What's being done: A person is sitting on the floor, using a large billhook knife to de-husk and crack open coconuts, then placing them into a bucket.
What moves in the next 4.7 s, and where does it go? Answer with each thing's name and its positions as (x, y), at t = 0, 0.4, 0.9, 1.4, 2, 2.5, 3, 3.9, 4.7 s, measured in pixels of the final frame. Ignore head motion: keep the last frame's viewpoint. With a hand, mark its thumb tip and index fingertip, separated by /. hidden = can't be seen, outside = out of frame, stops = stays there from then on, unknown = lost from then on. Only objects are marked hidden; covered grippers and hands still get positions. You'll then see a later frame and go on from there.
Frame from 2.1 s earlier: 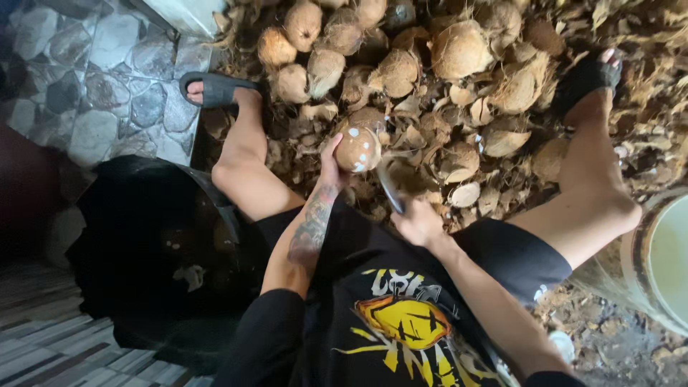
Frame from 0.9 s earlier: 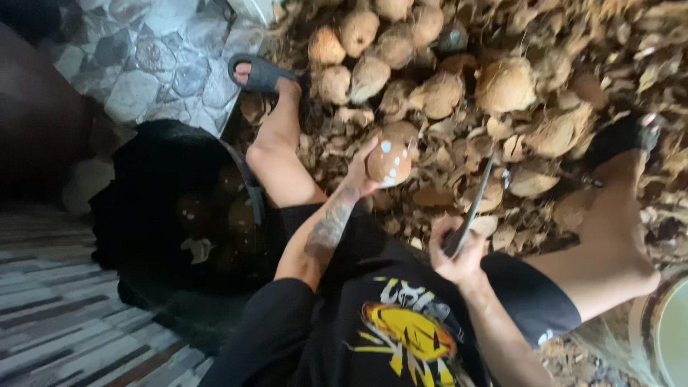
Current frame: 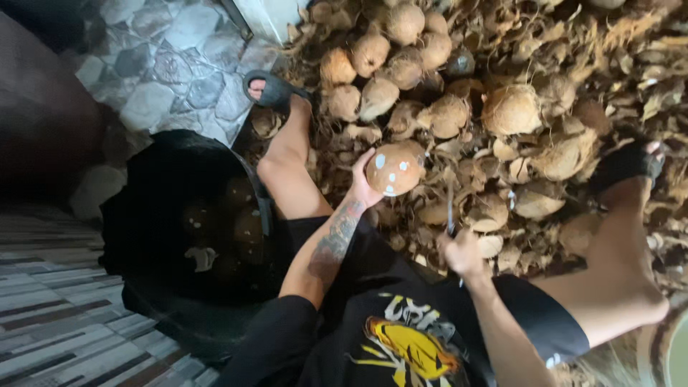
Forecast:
shelled coconut with white spots: (393, 171) (395, 169) (393, 181) (387, 173) (202, 196) (221, 218) (215, 212) stops
curved billhook knife: (450, 210) (434, 224) (477, 150) (480, 154) (476, 160) stops
left hand: (375, 147)/(392, 151) (379, 152)/(392, 157) (387, 161)/(393, 165) (370, 153)/(381, 155) (150, 197)/(179, 181) (173, 219)/(208, 203) (145, 196)/(181, 191) (404, 109)/(397, 109) (429, 171)/(406, 138)
right hand: (436, 241)/(435, 256) (422, 248)/(426, 266) (459, 188)/(476, 178) (446, 178)/(458, 176) (186, 207)/(192, 171) (191, 226)/(208, 208) (198, 188)/(200, 187) (503, 158)/(500, 162) (470, 208)/(477, 204)

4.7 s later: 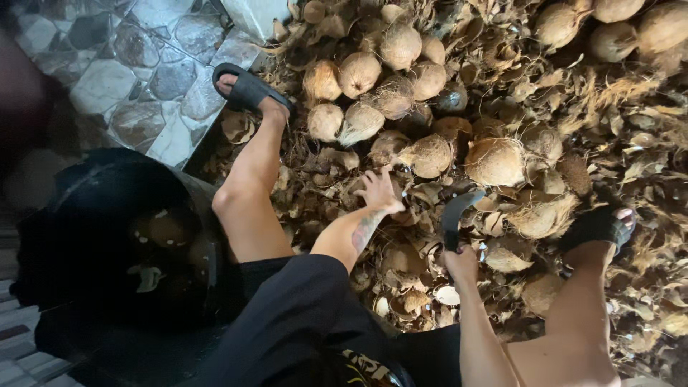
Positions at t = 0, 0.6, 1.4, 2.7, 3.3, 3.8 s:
curved billhook knife: (454, 212) (469, 260) (475, 269) (446, 241) (443, 229) (443, 229)
brown hard-shelled coconut: (387, 188) (383, 185) (373, 207) (360, 216) (369, 230) (390, 250)
left hand: (405, 213)/(386, 174) (398, 212)/(392, 173) (361, 183)/(376, 184) (335, 206)/(358, 206) (355, 206)/(386, 219) (392, 214)/(408, 232)
right hand: (441, 260)/(449, 254) (450, 278)/(456, 286) (438, 307)/(436, 322) (419, 277)/(424, 276) (394, 269)/(418, 232) (407, 245)/(404, 267)

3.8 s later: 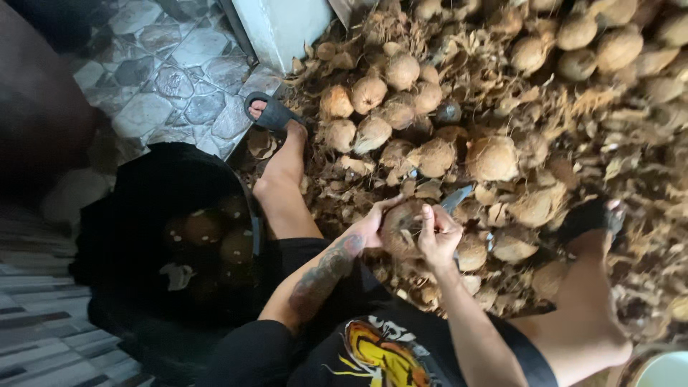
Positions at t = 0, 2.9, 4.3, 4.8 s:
curved billhook knife: (453, 200) (448, 217) (473, 237) (410, 259)
brown hard-shelled coconut: (406, 228) (376, 192) (382, 202) (388, 209)
left hand: (407, 195)/(421, 215) (355, 174)/(376, 174) (369, 180)/(388, 187) (377, 193)/(389, 196)
right hand: (423, 213)/(421, 236) (456, 241)/(458, 244) (431, 270)/(434, 275) (400, 297)/(404, 318)

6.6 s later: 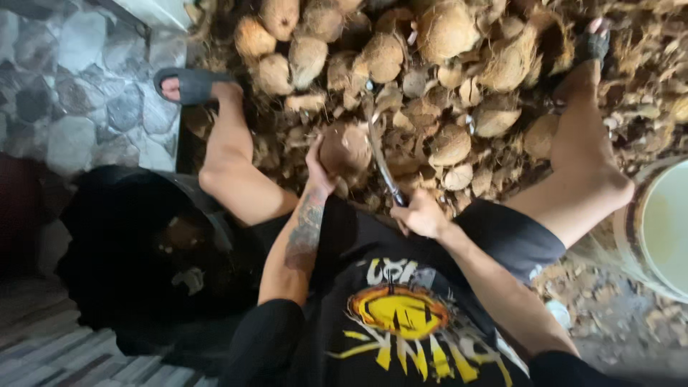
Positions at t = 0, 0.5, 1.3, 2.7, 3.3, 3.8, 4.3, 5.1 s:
curved billhook knife: (383, 164) (399, 176) (477, 158) (480, 162) (403, 137) (393, 175) (392, 163) (422, 151)
brown hard-shelled coconut: (345, 149) (339, 140) (342, 148) (340, 137) (346, 132) (335, 136) (348, 140) (343, 141)
left hand: (322, 133)/(335, 133) (311, 134)/(327, 125) (315, 131)/(333, 128) (323, 122)/(334, 119) (318, 132)/(338, 122) (308, 124)/(328, 122) (329, 123)/(332, 125) (314, 121)/(332, 121)
right hand: (390, 214)/(402, 233) (397, 212)/(407, 235) (403, 215)/(407, 226) (414, 203)/(416, 213) (380, 211)/(382, 210) (400, 208)/(408, 226) (401, 206)/(407, 206) (409, 196)/(417, 220)

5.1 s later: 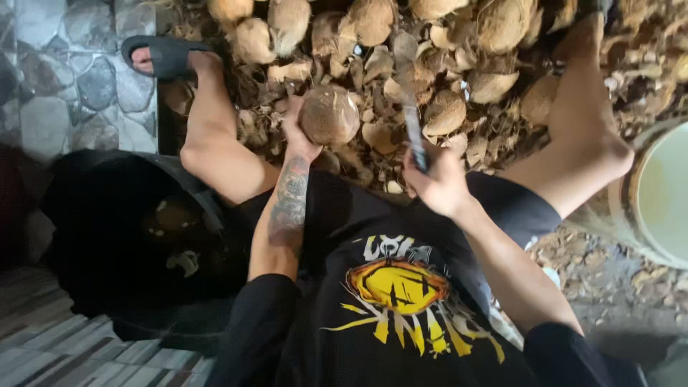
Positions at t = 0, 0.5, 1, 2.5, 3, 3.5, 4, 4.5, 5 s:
curved billhook knife: (412, 124) (382, 134) (383, 153) (385, 155) (503, 219) (433, 131) (375, 136) (406, 144) (377, 144)
left hand: (296, 96)/(316, 95) (291, 100)/(317, 96) (303, 93)/(328, 92) (312, 101)/(327, 101) (312, 102)/(328, 107) (319, 98)/(331, 96) (301, 99)/(323, 93) (292, 102)/(313, 98) (308, 100)/(322, 103)
right hand: (400, 172)/(409, 196) (396, 188)/(406, 200) (389, 190)/(396, 191) (377, 186)/(385, 189) (390, 192)/(395, 197) (397, 172)/(402, 186) (385, 187)/(391, 196) (394, 180)/(398, 191) (377, 190)/(388, 199)

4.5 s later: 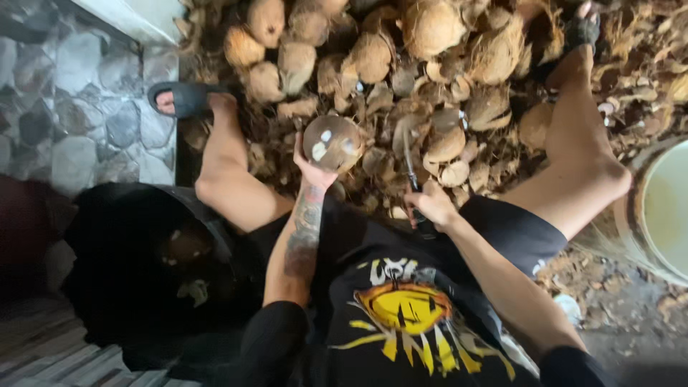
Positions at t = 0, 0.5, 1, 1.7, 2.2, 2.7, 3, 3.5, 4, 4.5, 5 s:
curved billhook knife: (410, 167) (382, 166) (410, 172) (403, 169) (367, 162) (472, 253) (372, 169) (381, 197) (484, 246) (377, 178) (532, 118)
brown hard-shelled coconut: (332, 143) (341, 144) (342, 149) (333, 141) (341, 141) (332, 141) (338, 149) (333, 141) (334, 147) (329, 134) (329, 128)
left hand: (302, 128)/(322, 125) (317, 127)/(331, 130) (325, 127)/(335, 136) (313, 126)/(329, 128) (316, 121)/(332, 125) (313, 120)/(329, 126) (323, 124)/(324, 127) (310, 122)/(322, 135) (315, 136)/(330, 133) (306, 131)/(328, 124) (299, 114)/(323, 111)
right hand: (399, 201)/(403, 212) (382, 210)/(393, 219) (393, 213)/(400, 204) (372, 228)/(365, 219) (387, 214)/(399, 215) (375, 210)/(376, 209) (392, 216)/(399, 220) (391, 209)/(393, 209) (396, 210)/(400, 208) (375, 217)/(383, 228) (415, 208)/(425, 210)

